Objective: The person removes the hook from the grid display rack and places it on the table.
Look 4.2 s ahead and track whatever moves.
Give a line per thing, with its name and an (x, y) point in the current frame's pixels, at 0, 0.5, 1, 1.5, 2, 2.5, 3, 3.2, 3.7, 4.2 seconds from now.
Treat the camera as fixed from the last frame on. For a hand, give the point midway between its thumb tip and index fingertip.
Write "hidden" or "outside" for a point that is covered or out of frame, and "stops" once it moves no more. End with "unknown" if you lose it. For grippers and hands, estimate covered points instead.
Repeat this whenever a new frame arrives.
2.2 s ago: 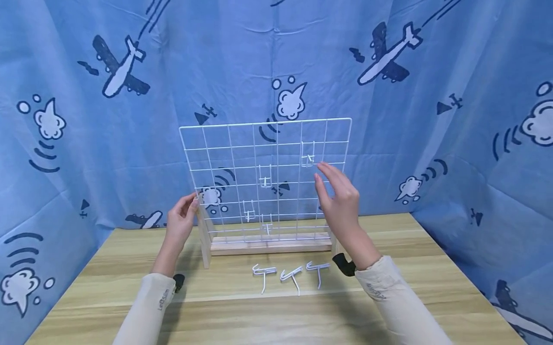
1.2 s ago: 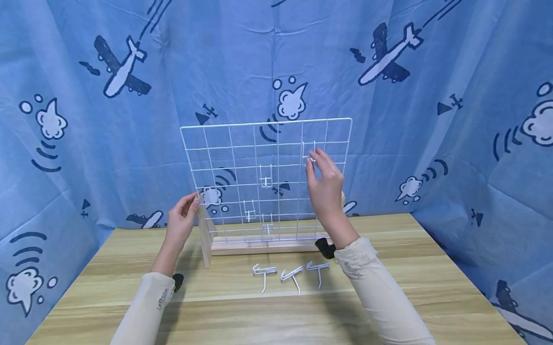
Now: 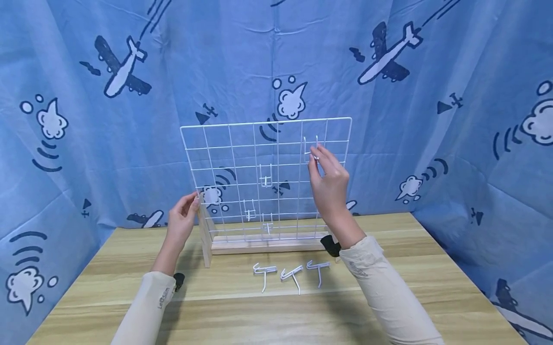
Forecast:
white metal hook: (311, 152) (313, 169) (312, 194) (315, 215) (316, 237) (316, 260) (319, 276) (319, 282) (317, 287) (317, 287)
right hand: (320, 153) (322, 173) (324, 199) (327, 219) (329, 245) (329, 263) (331, 280) (330, 285) (330, 290) (328, 296)

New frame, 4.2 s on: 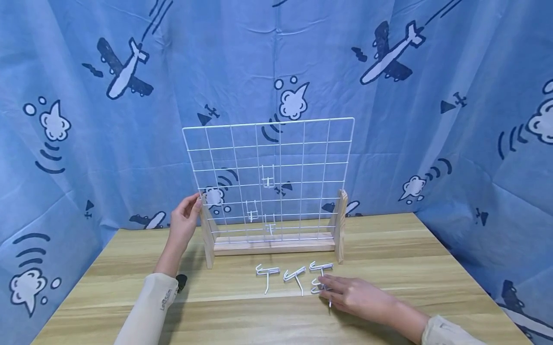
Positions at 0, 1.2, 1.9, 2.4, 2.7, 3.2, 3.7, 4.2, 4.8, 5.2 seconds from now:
right hand: (332, 297) (332, 300) (322, 266) (310, 227) (303, 211) (288, 189) (278, 184) (275, 184) (276, 182) (278, 179)

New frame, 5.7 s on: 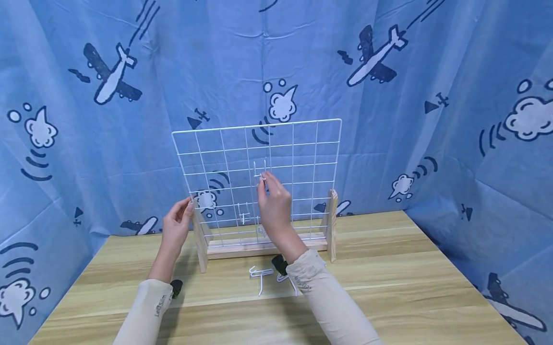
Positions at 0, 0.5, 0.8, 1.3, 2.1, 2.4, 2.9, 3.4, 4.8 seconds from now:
white metal hook: (260, 175) (260, 175) (261, 176) (270, 181) (274, 205) (277, 218) (281, 235) (284, 253) (287, 292)
right hand: (270, 177) (271, 176) (273, 178) (281, 184) (286, 211) (289, 221) (295, 239) (299, 256) (301, 295)

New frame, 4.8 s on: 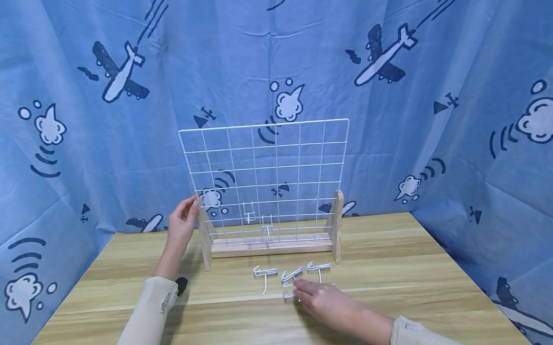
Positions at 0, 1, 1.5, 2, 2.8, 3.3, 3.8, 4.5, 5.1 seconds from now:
right hand: (306, 296) (303, 302) (299, 302) (300, 306) (297, 290) (291, 254) (284, 235) (279, 233) (278, 230)

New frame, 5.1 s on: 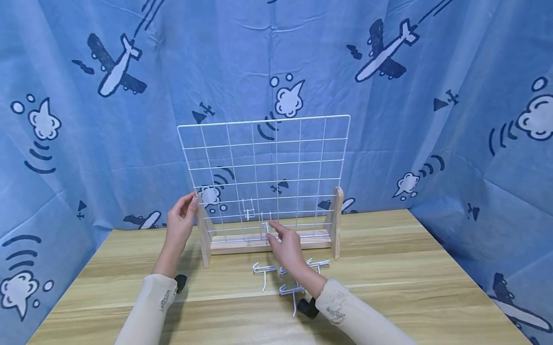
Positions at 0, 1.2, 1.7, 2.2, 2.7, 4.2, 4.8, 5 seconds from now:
white metal hook: (266, 225) (267, 224) (268, 222) (268, 218) (268, 219) (262, 253) (259, 275) (260, 281)
right hand: (277, 228) (277, 220) (278, 216) (279, 213) (280, 216) (274, 255) (271, 280) (272, 286)

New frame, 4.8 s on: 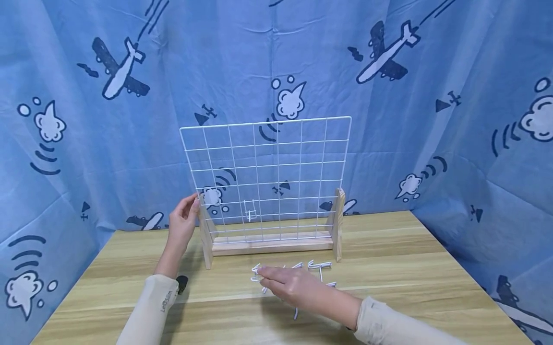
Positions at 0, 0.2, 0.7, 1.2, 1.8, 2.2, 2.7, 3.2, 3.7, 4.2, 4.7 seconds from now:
white metal hook: (260, 276) (261, 282) (260, 289) (261, 291) (259, 292) (258, 292) (260, 294) (264, 294) stops
right hand: (273, 281) (273, 288) (274, 294) (273, 297) (274, 300) (274, 304) (273, 301) (266, 272) (267, 241) (263, 224) (260, 219)

